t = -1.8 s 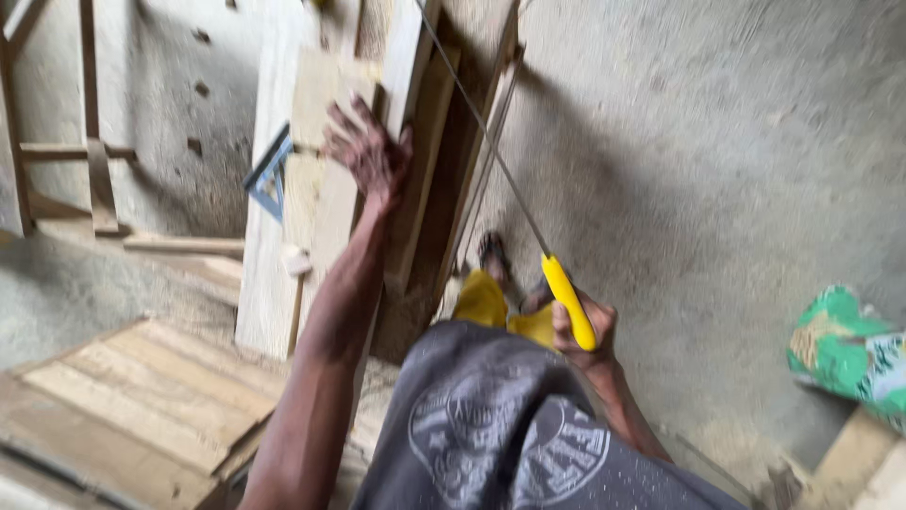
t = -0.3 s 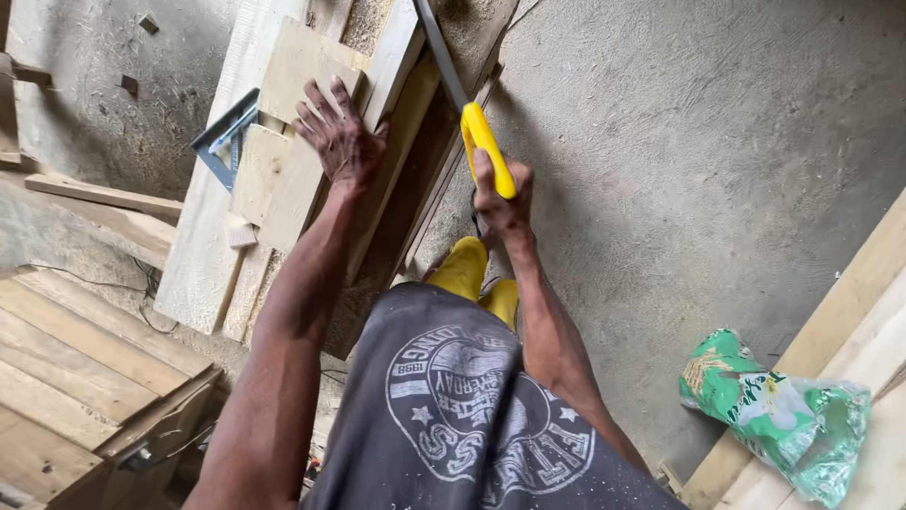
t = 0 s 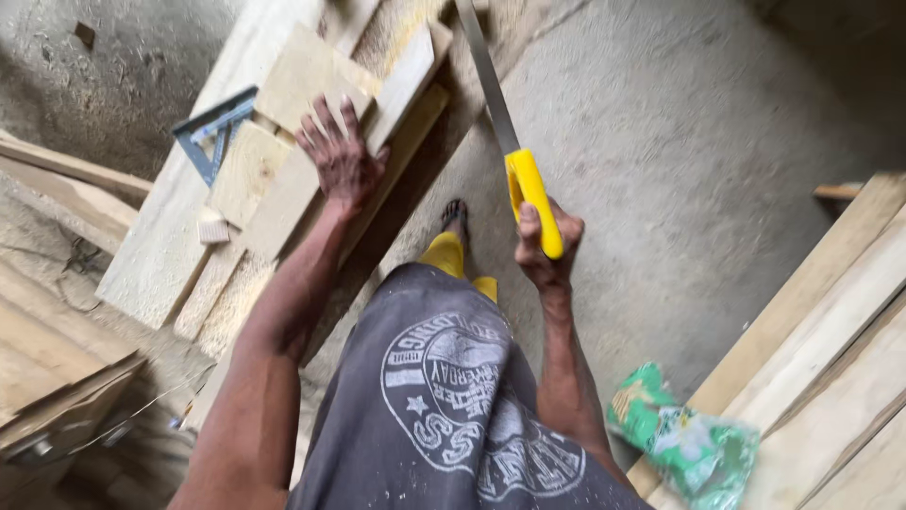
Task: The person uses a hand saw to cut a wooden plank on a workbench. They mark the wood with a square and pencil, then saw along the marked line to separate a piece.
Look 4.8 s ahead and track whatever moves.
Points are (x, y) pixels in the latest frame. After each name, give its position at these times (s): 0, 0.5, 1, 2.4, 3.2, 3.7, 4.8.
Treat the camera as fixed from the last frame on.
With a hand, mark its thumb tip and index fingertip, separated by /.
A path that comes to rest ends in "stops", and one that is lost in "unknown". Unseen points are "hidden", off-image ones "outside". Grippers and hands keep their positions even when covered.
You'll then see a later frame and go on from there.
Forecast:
yellow-handled hand saw: (500, 116) outside outside outside stops
small wooden offcut: hidden outside outside (508, 20) hidden hidden (430, 102)
left hand: (389, 151)/(342, 99) (391, 150)/(345, 95) (544, 124)/(529, 123) (644, 166)/(637, 169) (567, 130)/(567, 126) (522, 170)/(521, 177) (503, 210)/(512, 214)
right hand: (526, 204)/(527, 220) (520, 34)/(537, 46) outside (496, 28)/(509, 1) (507, 33)/(495, 17) (519, 54)/(516, 27) (420, 97)/(407, 96)

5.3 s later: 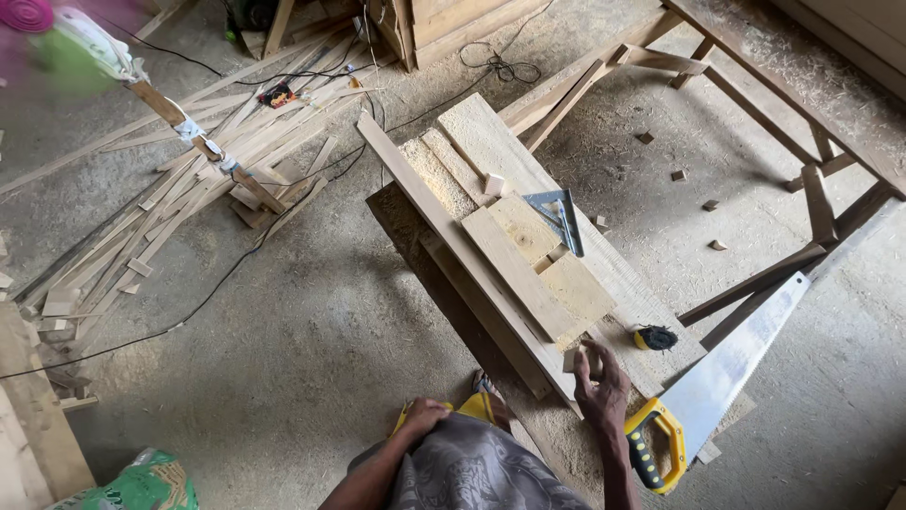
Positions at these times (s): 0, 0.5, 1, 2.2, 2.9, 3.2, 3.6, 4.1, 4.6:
small wooden offcut: (572, 361) (411, 430) outside (397, 432) (416, 391) (440, 403) (449, 404) (584, 314) hidden
left hand: (455, 406)/(451, 407) (421, 468)/(423, 469) outside (448, 380)/(455, 379) (412, 412)/(431, 424) (379, 435)/(396, 462) (379, 429)/(404, 441) (431, 441)/(431, 441) (438, 419)/(437, 418)
right hand: (579, 358)/(584, 343) (415, 441)/(417, 419) outside/(325, 505) (395, 428)/(390, 420) (410, 389)/(411, 381) (439, 408)/(440, 394) (455, 401)/(453, 381) (590, 315)/(589, 304) (557, 348)/(579, 333)

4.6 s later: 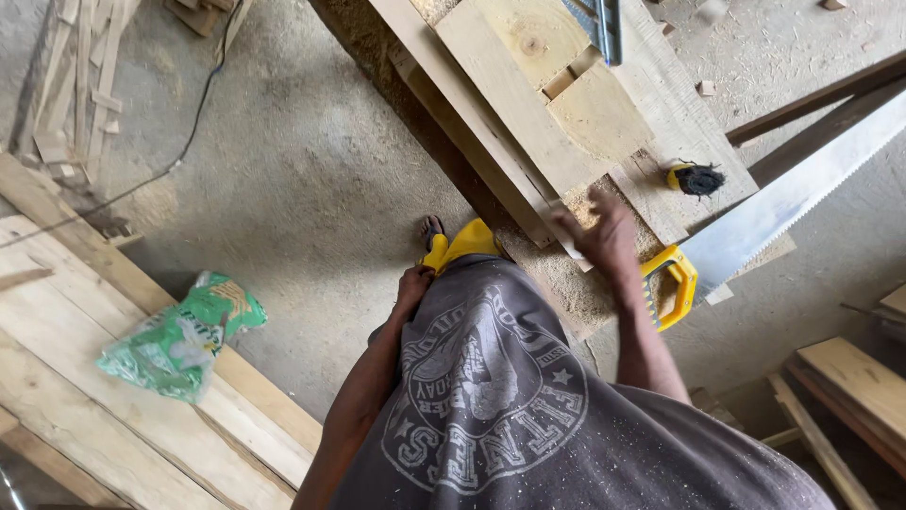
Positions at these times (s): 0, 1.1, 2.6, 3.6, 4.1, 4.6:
long narrow wooden plank: (467, 102) (401, 164) (304, 130) (333, 28) (351, 116) (353, 87)
left hand: (436, 269)/(435, 266) (428, 254)/(440, 254) (251, 286)/(234, 276) (128, 197)/(114, 175) (14, 7)/outside outside
right hand: (558, 212)/(589, 190) (459, 275)/(500, 267) (300, 209)/(304, 213) (293, 34)/(262, 39) (306, 73)/(293, 49) (397, 118)/(389, 81)

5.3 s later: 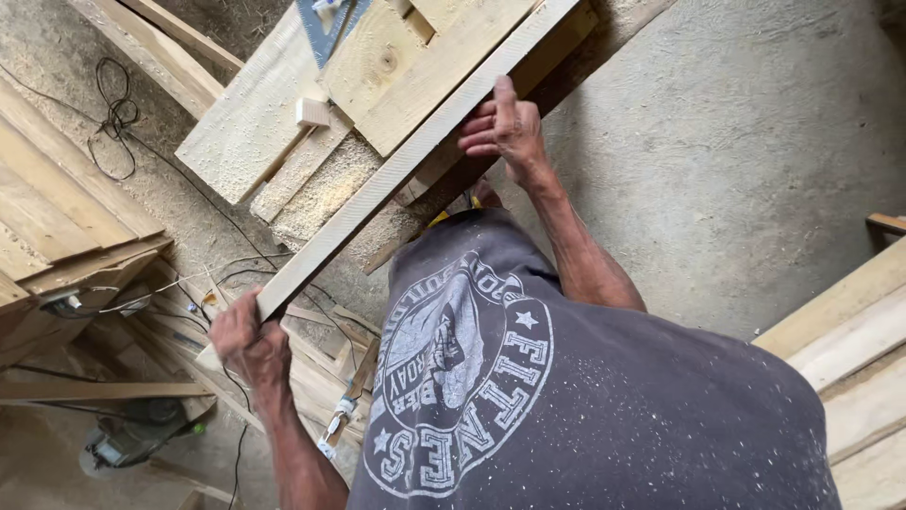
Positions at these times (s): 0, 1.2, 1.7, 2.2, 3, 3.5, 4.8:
long narrow wooden plank: (408, 159) (465, 116) (469, 98) stops
blue triangular speed square: (328, 21) (328, 21) (339, 21) (340, 28) (287, 21) (439, 77) outside
blue and white pen: (328, 6) outside outside outside outside outside (828, 32)
small triangular wood block: (311, 113) (311, 113) (311, 113) (299, 86) (259, 59) stops
left hand: (260, 312)/(264, 293) (308, 263)/(304, 235) (333, 145)/(312, 128) (295, 82)/(286, 62) (318, 67)/(295, 26) (413, 80)/(428, 55) outside
right hand: (501, 86)/(482, 117) (367, 3)/outside outside outside outside outside/(475, 10) (791, 53)/(777, 50)

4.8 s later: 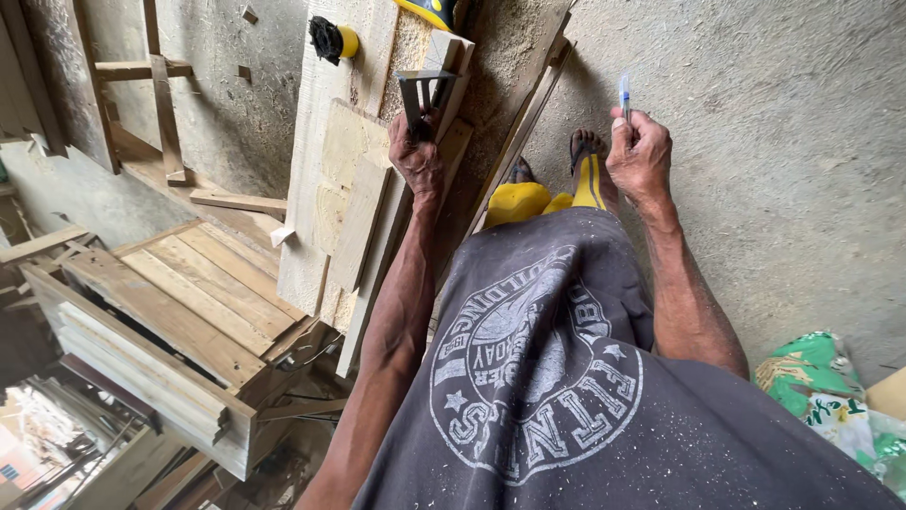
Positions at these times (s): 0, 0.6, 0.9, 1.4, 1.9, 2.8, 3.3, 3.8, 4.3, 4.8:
blue triangular speed square: (422, 96) (421, 92) (421, 90) (422, 91) (421, 90) (425, 87) (421, 231) (364, 347) (332, 390) (337, 376)
blue and white pen: (626, 108) (600, 99) (550, 107) (556, 75) (511, 76) (505, 70) (459, 219) (370, 328) (326, 398) (330, 391)
left hand: (424, 121)/(428, 109) (425, 118)/(428, 105) (424, 121)/(429, 105) (423, 120)/(428, 104) (425, 116)/(428, 104) (425, 120)/(429, 105) (455, 240)/(435, 219) (408, 344)/(367, 344) (365, 360)/(349, 376) (359, 354)/(363, 356)
right hand: (620, 121)/(614, 114) (606, 123)/(603, 129) (570, 123)/(567, 121) (542, 70)/(542, 76) (500, 75)/(494, 67) (498, 69)/(487, 58) (445, 231)/(448, 207) (371, 336)/(368, 331) (331, 402)/(333, 400) (336, 396)/(338, 391)

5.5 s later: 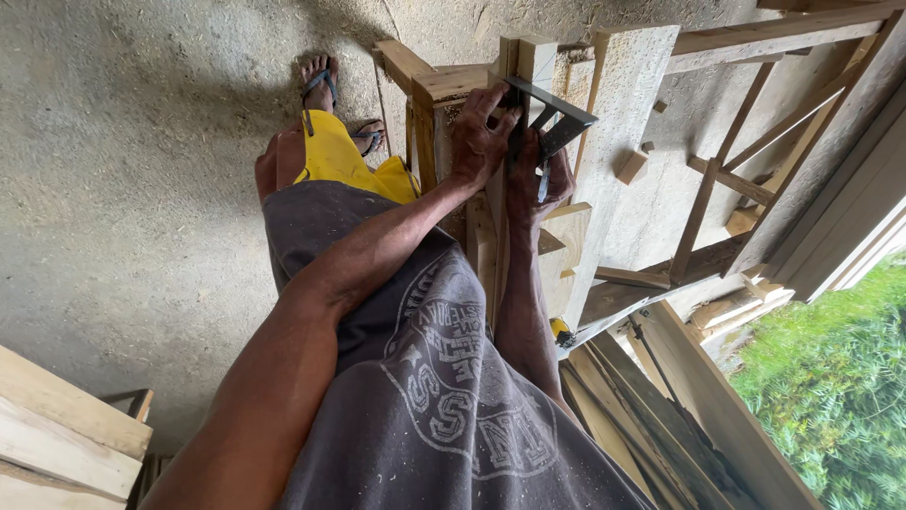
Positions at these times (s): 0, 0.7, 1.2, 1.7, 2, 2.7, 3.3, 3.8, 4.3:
blue triangular speed square: (549, 119) (553, 118) (553, 117) (552, 124) (535, 141) (539, 138) (561, 160) (562, 234) (615, 251)
blue and white pen: (544, 177) (544, 178) (547, 178) (643, 129) (500, 64) (501, 58) (641, 157) (628, 257) (615, 325)
left hand: (516, 112)/(506, 86) (518, 112)/(507, 86) (519, 110)/(507, 85) (520, 111)/(507, 89) (519, 111)/(508, 86) (518, 110)/(508, 87) (428, 134)/(425, 122) (522, 231)/(527, 211) (613, 233)/(620, 222)
right hand: (535, 134)/(536, 131) (535, 135)/(537, 129) (534, 143)/(539, 133) (622, 118)/(614, 101) (499, 73)/(511, 86) (511, 68)/(527, 79) (628, 159)/(620, 151) (619, 245)/(620, 233) (609, 312)/(613, 305)

